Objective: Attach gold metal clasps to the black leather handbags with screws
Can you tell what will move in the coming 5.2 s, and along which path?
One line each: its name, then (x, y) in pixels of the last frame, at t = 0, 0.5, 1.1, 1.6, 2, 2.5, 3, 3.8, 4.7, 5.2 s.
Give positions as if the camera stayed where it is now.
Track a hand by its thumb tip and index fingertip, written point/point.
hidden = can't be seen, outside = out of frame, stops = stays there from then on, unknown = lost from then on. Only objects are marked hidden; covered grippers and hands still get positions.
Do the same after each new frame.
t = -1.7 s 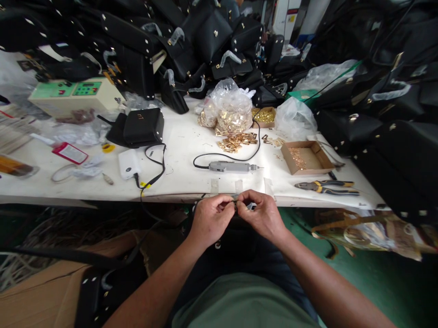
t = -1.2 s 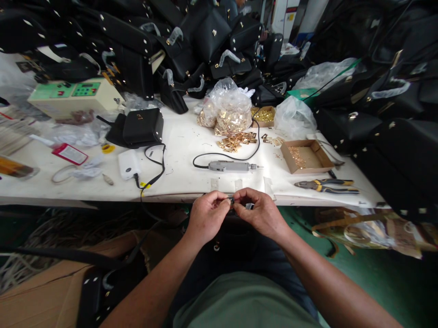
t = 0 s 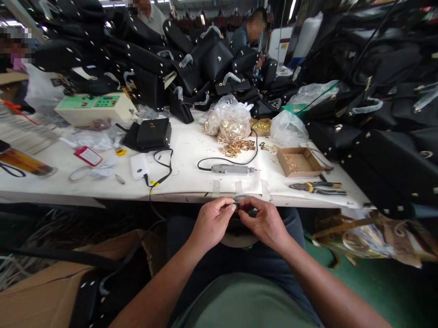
black leather handbag: (237, 228) (237, 225) (240, 220) (242, 223) (238, 215) (238, 211) (239, 211) (239, 211) (240, 209) (241, 206)
gold clasp frame: (237, 205) (234, 201) (236, 195) (240, 200) (239, 189) (236, 184) (235, 184) (236, 187) (235, 185) (235, 182)
left hand: (235, 206)/(238, 208) (234, 201)/(236, 203) (236, 204)/(237, 189) (234, 214)/(235, 208) (234, 199)/(233, 195) (234, 191)/(236, 187) (234, 194)/(237, 190) (234, 195)/(240, 190) stops
right hand: (242, 212)/(238, 211) (236, 201)/(236, 205) (236, 189)/(239, 196) (239, 193)/(241, 202) (238, 185)/(241, 191) (236, 181)/(237, 184) (235, 181)/(236, 184) (237, 182)/(236, 183) (237, 185)/(237, 182) (238, 186)/(237, 182)

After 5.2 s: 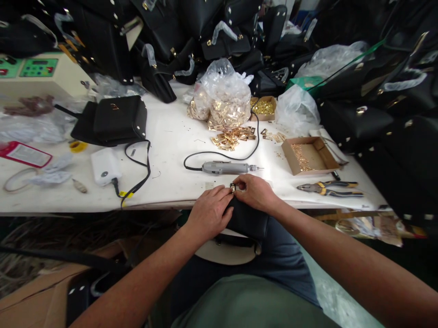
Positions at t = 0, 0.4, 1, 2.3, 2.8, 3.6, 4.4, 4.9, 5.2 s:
gold clasp backing plate: hidden hidden (266, 135) (233, 189) stops
right hand: (236, 192)/(234, 187) (236, 192)/(232, 187) (271, 139)/(267, 139) (234, 185)/(236, 186) (233, 186)/(234, 187) stops

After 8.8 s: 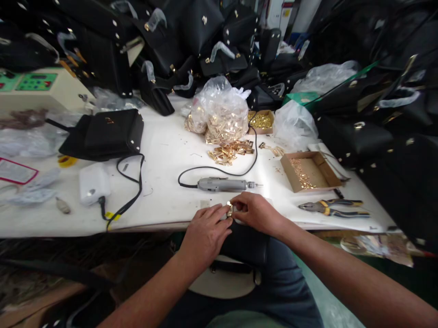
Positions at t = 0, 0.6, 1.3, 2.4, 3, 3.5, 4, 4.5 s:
gray electric screwdriver: (224, 185) (224, 185) (224, 185) (309, 126) (298, 131) (267, 182) (258, 186) (258, 186)
left hand: (228, 228)/(233, 222) (225, 226)/(234, 217) (228, 231)/(235, 217) (232, 229)/(235, 215) (234, 230)/(235, 215) (241, 233)/(237, 216) (237, 228)/(236, 217) (236, 228)/(236, 216)
right hand: (236, 212)/(230, 207) (234, 211)/(231, 208) (239, 212)/(230, 208) (289, 129)/(292, 136) (280, 133)/(285, 142) (258, 169)/(260, 178) (247, 175)/(251, 183) (245, 176)/(249, 184)

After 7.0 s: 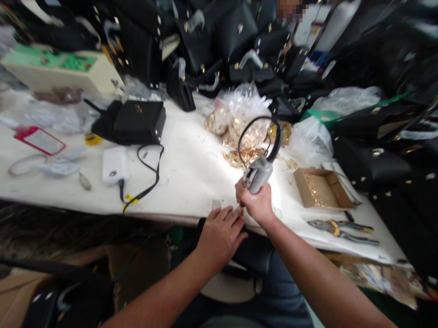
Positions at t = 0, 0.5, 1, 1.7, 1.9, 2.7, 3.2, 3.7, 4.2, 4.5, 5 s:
gray electric screwdriver: (257, 178) (270, 173) (337, 160) (328, 158) (321, 168) (271, 188) (274, 189) (274, 188) (276, 190) (279, 186) (271, 186)
left hand: (246, 235)/(245, 221) (239, 229)/(245, 219) (243, 230)/(245, 220) (243, 229)/(247, 220) (245, 230)/(247, 221) (244, 229)/(246, 221) (245, 228)/(246, 221) (244, 229)/(247, 221) (245, 230)/(247, 221) (245, 229)/(245, 214) (244, 229)/(242, 202)
right hand: (234, 187)/(242, 196) (248, 175)/(250, 186) (320, 154)/(316, 165) (310, 154)/(310, 163) (304, 161)/(298, 172) (256, 179)/(255, 190) (260, 180)/(259, 191) (261, 181)/(258, 192) (261, 183)/(259, 196) (262, 181)/(261, 192) (250, 186)/(250, 200)

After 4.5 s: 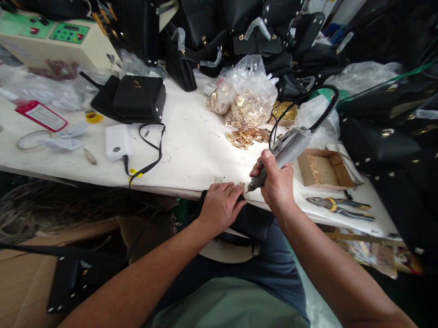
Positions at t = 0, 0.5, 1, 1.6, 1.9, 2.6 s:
gray electric screwdriver: (281, 157) (273, 156) (265, 161) (261, 162) (254, 163) (245, 166)
left hand: (245, 202)/(245, 188) (244, 202)/(243, 176) (245, 203)/(242, 186) (244, 202)/(241, 187) (244, 202)/(240, 185) (239, 200)/(238, 199)
right hand: (264, 151)/(262, 164) (251, 156)/(251, 172) (236, 167)/(243, 176) (235, 171)/(240, 178) (229, 170)/(239, 177) (247, 172)/(248, 161)

